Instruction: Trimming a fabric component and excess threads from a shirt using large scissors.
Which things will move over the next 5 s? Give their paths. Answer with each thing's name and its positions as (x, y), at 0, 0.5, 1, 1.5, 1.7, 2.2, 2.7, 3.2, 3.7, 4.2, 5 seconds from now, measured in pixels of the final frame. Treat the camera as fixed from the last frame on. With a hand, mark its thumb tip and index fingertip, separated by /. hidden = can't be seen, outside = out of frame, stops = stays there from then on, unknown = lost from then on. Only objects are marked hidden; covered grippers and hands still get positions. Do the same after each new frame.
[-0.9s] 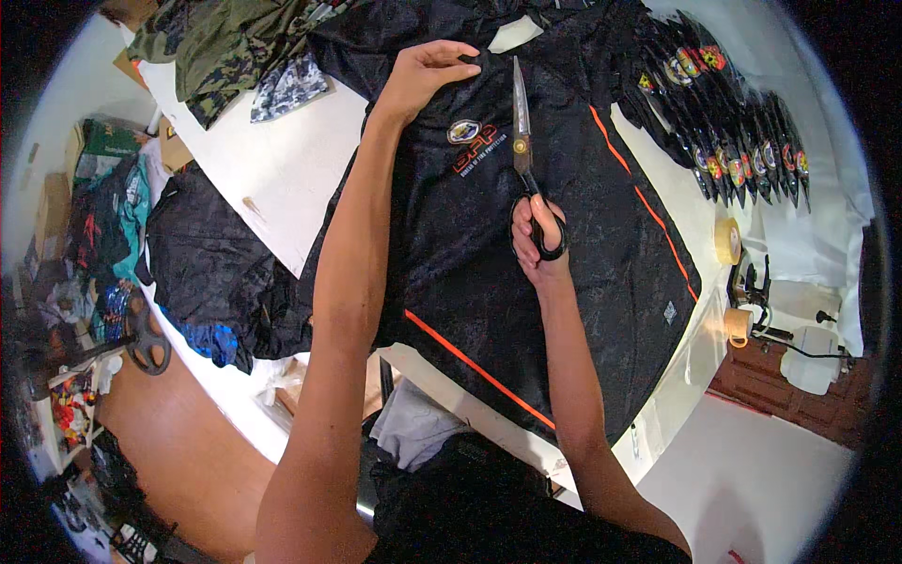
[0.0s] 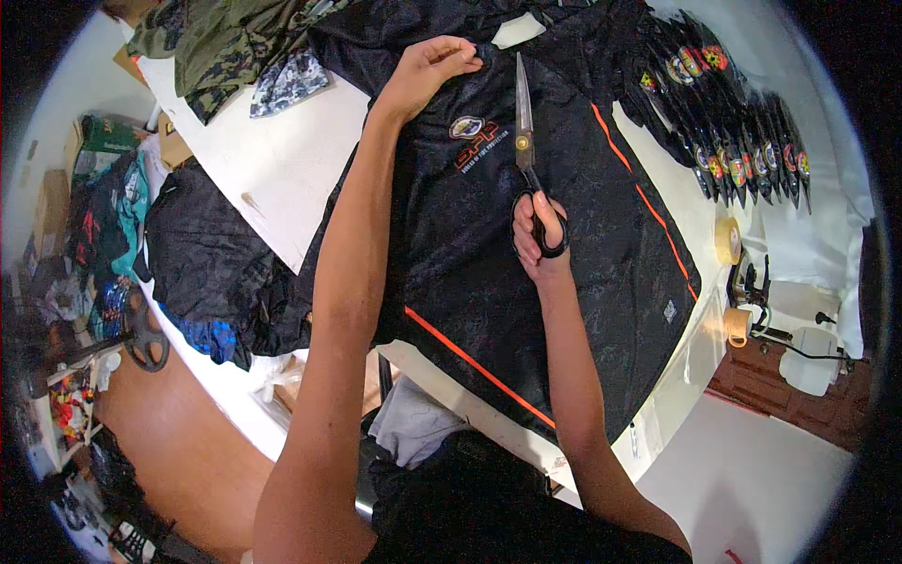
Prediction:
large black-handled scissors: (526, 155) (527, 154) (528, 155) (528, 154) (528, 155) (528, 156) (549, 147) (544, 50) (543, 53) (548, 62) (581, 129)
black shirt with orange stripes: (507, 223) (508, 223) (510, 224) (510, 223) (510, 224) (511, 224) (511, 224) (502, 232) (514, 238) (516, 240) (516, 232)
left hand: (470, 55)/(476, 51) (480, 72)/(485, 56) (481, 72)/(487, 54) (477, 63)/(481, 55) (474, 57)/(479, 53) (462, 43)/(468, 49) (478, 50)/(483, 38) (493, 40)/(495, 31) (486, 72)/(490, 74) (485, 67)/(489, 69) (472, 49)/(468, 40)
right hand: (539, 192)/(532, 219) (541, 193)/(532, 219) (541, 193)/(531, 217) (541, 193)/(531, 218) (541, 193)/(531, 217) (541, 193)/(533, 219) (542, 182)/(537, 205) (490, 77)/(512, 80) (506, 79)/(524, 81) (517, 91)/(528, 88) (540, 162)/(551, 165)

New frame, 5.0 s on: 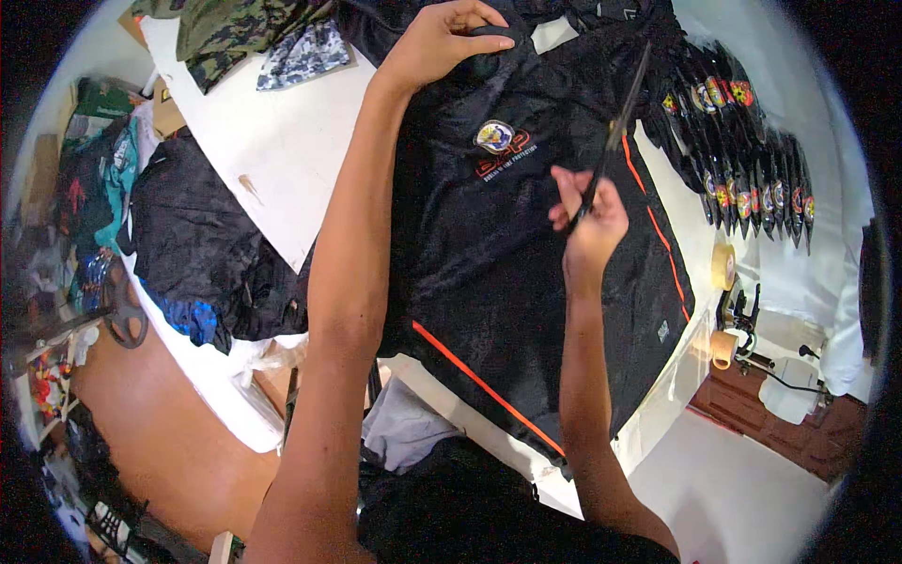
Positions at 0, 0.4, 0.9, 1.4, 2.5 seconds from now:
large black-handled scissors: (609, 145) (602, 186) (588, 185) (618, 354) (594, 467)
black shirt with orange stripes: (519, 237) (507, 221) stops
left hand: (509, 44)/(505, 34) (511, 95)/(514, 78) (365, 112)/(362, 113) (503, 440)/(505, 437) (538, 464)/(550, 453)
right hand: (563, 173)/(572, 177) (558, 220)/(567, 222) (545, 217)/(552, 221) (587, 389)/(588, 387) (585, 495)/(597, 485)

